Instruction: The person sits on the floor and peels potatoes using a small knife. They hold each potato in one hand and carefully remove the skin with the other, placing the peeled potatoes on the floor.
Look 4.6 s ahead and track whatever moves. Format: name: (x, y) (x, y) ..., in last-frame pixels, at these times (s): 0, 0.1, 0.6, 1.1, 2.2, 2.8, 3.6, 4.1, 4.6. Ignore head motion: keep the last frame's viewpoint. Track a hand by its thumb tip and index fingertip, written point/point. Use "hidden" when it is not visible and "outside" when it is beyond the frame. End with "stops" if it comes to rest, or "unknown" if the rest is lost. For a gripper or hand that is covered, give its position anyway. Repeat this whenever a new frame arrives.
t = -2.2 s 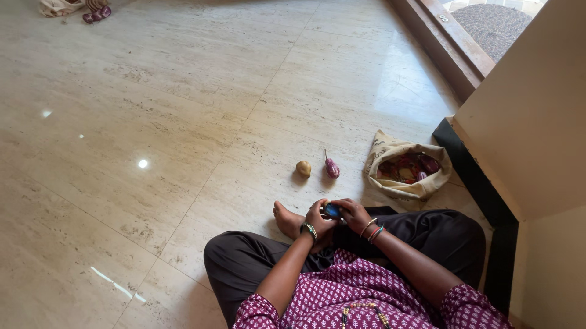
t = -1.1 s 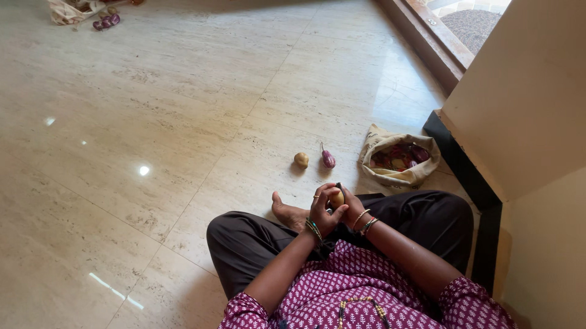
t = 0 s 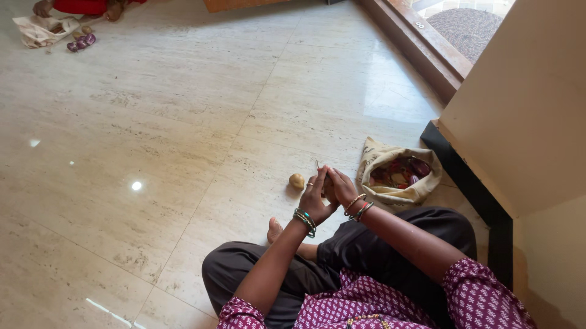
blue and black scrubbing peeler: (328, 176) (328, 172) (332, 165) (324, 170) (316, 166) (321, 162) (315, 173) (327, 170) (324, 172)
large yellow-brown potato: (329, 187) (330, 187) (310, 173) (314, 189) (316, 180) (306, 169) stops
left hand: (339, 201)/(322, 165) (337, 201)/(321, 162) (292, 173)/(303, 142) (296, 182)/(315, 154) (322, 194)/(304, 160) (315, 178)/(298, 159) stops
right hand: (331, 169)/(319, 170) (333, 167)/(320, 171) (339, 148)/(328, 148) (314, 169)/(316, 165) (321, 167)/(316, 165) (321, 171)/(314, 164) (312, 181)/(307, 177) (325, 168)/(322, 165) (317, 179)/(316, 163)

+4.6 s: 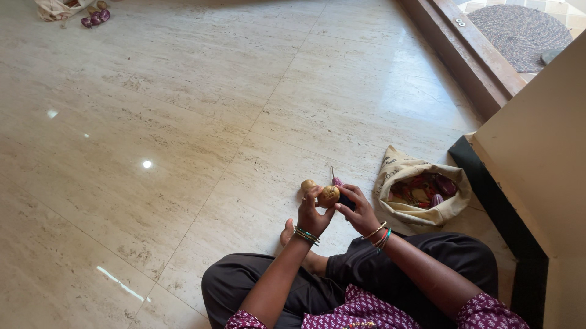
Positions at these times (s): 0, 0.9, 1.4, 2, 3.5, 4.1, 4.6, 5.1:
blue and black scrubbing peeler: (346, 200) (349, 201) (349, 198) (349, 198) (335, 194) (348, 202) (336, 198) (336, 197)
left hand: (338, 205)/(320, 188) (338, 208)/(330, 189) (338, 208)/(327, 187) (337, 210)/(328, 190) (335, 210)/(328, 187) (341, 214)/(331, 193) (336, 207)/(328, 187) (342, 216)/(326, 191)
right hand: (338, 207)/(338, 189) (337, 208)/(338, 192) (339, 202)/(341, 184) (347, 197)/(343, 184) (344, 200)/(335, 188) (349, 201)/(341, 188) (343, 204)/(334, 192) (344, 205)/(335, 193)

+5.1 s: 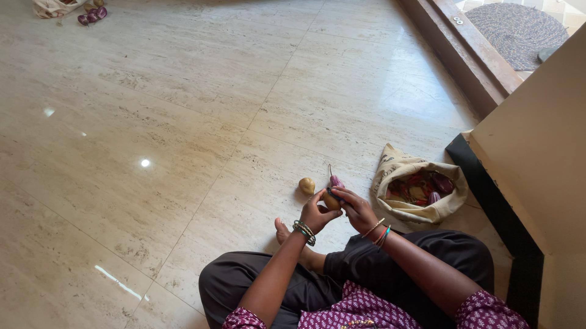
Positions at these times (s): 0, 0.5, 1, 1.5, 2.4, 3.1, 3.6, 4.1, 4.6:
left hand: (341, 214)/(325, 189) (337, 217)/(325, 188) (339, 215)/(322, 193) (338, 215)/(328, 200) (330, 207)/(318, 189) (340, 217)/(329, 191) (339, 213)/(323, 190) (331, 209)/(311, 183) (333, 220)/(329, 185)
right hand: (342, 202)/(333, 190) (342, 205)/(332, 194) (342, 205)/(334, 193) (333, 209)/(328, 197) (328, 214)/(330, 192) (346, 192)/(333, 192) (349, 192)/(334, 197) (335, 208)/(332, 192) (341, 193)/(335, 188)

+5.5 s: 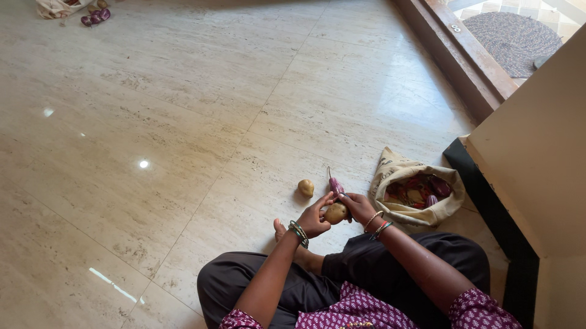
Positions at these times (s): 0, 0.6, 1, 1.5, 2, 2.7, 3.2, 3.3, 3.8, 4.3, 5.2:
blue and black scrubbing peeler: (342, 201) (342, 196) (335, 196) (333, 192) (326, 200) (334, 194) (334, 208) (334, 208) (339, 206) (333, 202) (349, 197)
large yellow-brown potato: (336, 213) (341, 210) (334, 208) (326, 202) (317, 198) (330, 203) (318, 196) (318, 195) (329, 200) (324, 202) (308, 192)
left hand: (327, 225)/(331, 190) (344, 227)/(335, 199) (343, 222)/(328, 200) (327, 206)/(325, 192) (310, 191)/(318, 191) (331, 210)/(331, 191) (328, 200)/(314, 188) (326, 199)/(314, 190) (331, 208)/(325, 190) (341, 220)/(319, 185) (320, 202)/(300, 176)
right hand: (341, 194)/(336, 202) (347, 191)/(338, 197) (339, 198)/(332, 191) (333, 204)/(328, 194) (328, 212)/(321, 204) (338, 198)/(333, 190) (334, 207)/(330, 195) (334, 206)/(330, 194) (339, 200)/(334, 196) (336, 215)/(325, 209) (347, 193)/(343, 185)

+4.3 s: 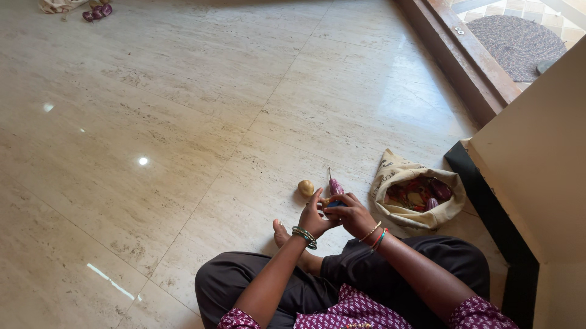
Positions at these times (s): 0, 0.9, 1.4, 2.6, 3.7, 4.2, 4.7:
blue and black scrubbing peeler: (334, 205) (351, 200) (423, 174) hidden (356, 200) (350, 203) (344, 205)
large yellow-brown potato: (326, 205) (310, 194) (292, 195) (291, 196) stops
small yellow-brown potato: hidden hidden hidden hidden (340, 193) (335, 204) (336, 204)
left hand: (342, 222)/(320, 187) (321, 204)/(302, 178) (292, 205)/(290, 184) (299, 200)/(283, 184) (346, 204)/(338, 176) (344, 218)/(332, 193) (346, 219)/(336, 189)
right hand: (338, 217)/(327, 211) (349, 196)/(344, 187) (418, 174)/(415, 165) (394, 182)/(405, 179) (341, 181)/(340, 183) (351, 202)/(344, 194) (346, 208)/(338, 200)

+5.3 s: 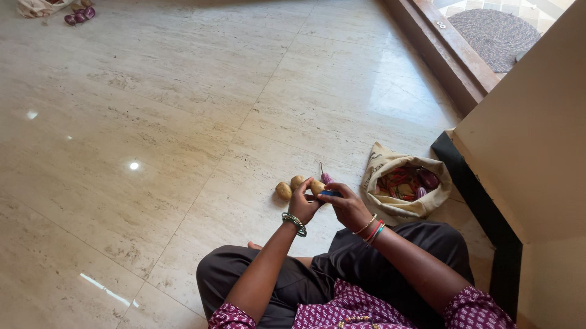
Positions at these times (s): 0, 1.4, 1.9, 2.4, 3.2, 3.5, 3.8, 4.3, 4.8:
blue and black scrubbing peeler: (330, 194) (330, 191) (335, 186) (329, 194) (329, 196) (338, 202) (323, 203) (341, 199) (329, 196)
small yellow-brown potato: (318, 188) (316, 190) (325, 197) (321, 196) (323, 200) (323, 196) (317, 196) (328, 205) (320, 197)
left hand: (327, 199)/(312, 176) (324, 200)/(314, 177) (329, 208)/(322, 179) (328, 207)/(318, 182) (327, 210)/(319, 184) (328, 209)/(318, 182) (323, 204)/(313, 181) (332, 215)/(325, 189) (326, 208)/(313, 182)
right hand: (331, 201)/(319, 196) (332, 199)/(319, 192) (336, 193)/(326, 182) (332, 201)/(319, 192) (331, 201)/(325, 193) (333, 194)/(329, 189) (326, 206)/(322, 198) (334, 194)/(332, 188) (331, 200)/(324, 196)

